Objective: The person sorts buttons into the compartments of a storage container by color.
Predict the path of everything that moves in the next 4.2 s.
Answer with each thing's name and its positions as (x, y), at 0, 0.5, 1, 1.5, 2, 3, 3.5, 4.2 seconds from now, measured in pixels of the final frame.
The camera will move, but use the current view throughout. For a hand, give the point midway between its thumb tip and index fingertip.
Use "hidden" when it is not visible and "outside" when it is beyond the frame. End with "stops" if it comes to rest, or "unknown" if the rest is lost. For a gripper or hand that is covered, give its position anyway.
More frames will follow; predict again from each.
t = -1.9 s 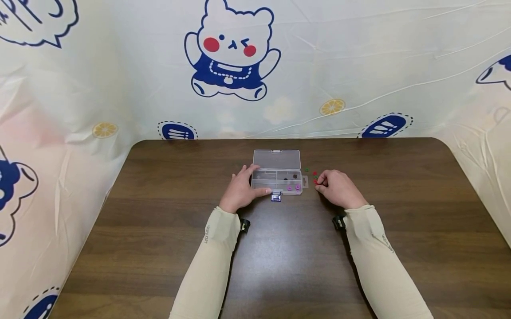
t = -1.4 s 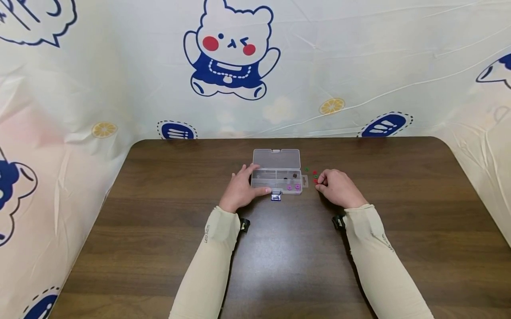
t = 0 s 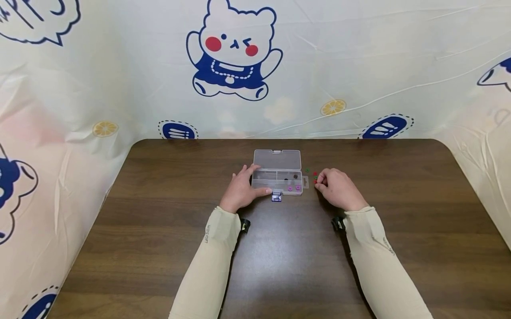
red button: (319, 183) (318, 182) (316, 181) (311, 180) (304, 179) (288, 177) (282, 177) (274, 176)
right hand: (312, 185) (311, 185) (309, 183) (304, 182) (297, 180) (282, 179) (276, 178) (268, 177)

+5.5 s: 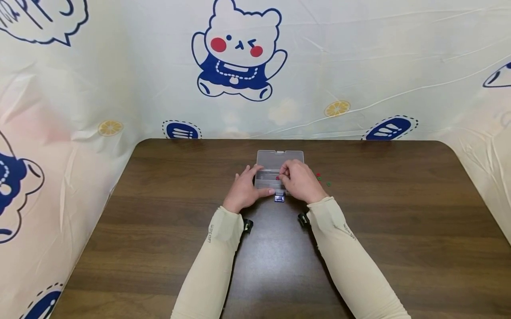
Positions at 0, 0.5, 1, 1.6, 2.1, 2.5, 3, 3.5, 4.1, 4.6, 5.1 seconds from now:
right hand: (274, 176) (280, 176) (290, 176) (302, 175) (309, 174) (312, 176) (312, 180) stops

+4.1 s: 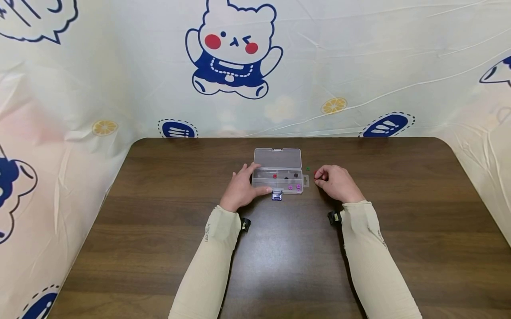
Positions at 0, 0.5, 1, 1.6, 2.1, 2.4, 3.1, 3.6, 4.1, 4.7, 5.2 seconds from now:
red button: (318, 178) (318, 178) (317, 178) (317, 177) (315, 177) (313, 176) (309, 175) (304, 174) (297, 173) (288, 174) (282, 174)
right hand: (310, 181) (310, 181) (310, 180) (309, 178) (308, 177) (307, 177) (303, 177) (299, 175) (290, 175) (281, 176) (275, 176)

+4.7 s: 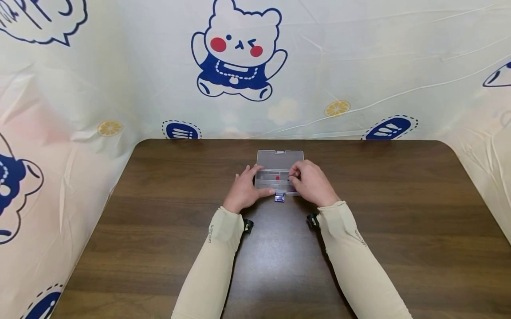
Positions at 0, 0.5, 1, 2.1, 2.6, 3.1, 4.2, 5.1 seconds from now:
red button: (291, 175) (285, 176) (278, 176) (272, 176) stops
right hand: (284, 177) (278, 177) (272, 178) (265, 178) (265, 178) (267, 178) (282, 174) (299, 168)

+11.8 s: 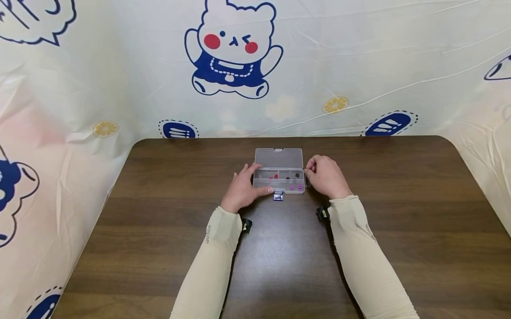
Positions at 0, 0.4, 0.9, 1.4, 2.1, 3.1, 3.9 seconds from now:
red button: (306, 168) (304, 169) (295, 170) (287, 171) (279, 171) (272, 171) (273, 171)
right hand: (301, 170) (298, 170) (289, 172) (281, 173) (273, 173) (265, 172) (266, 171)

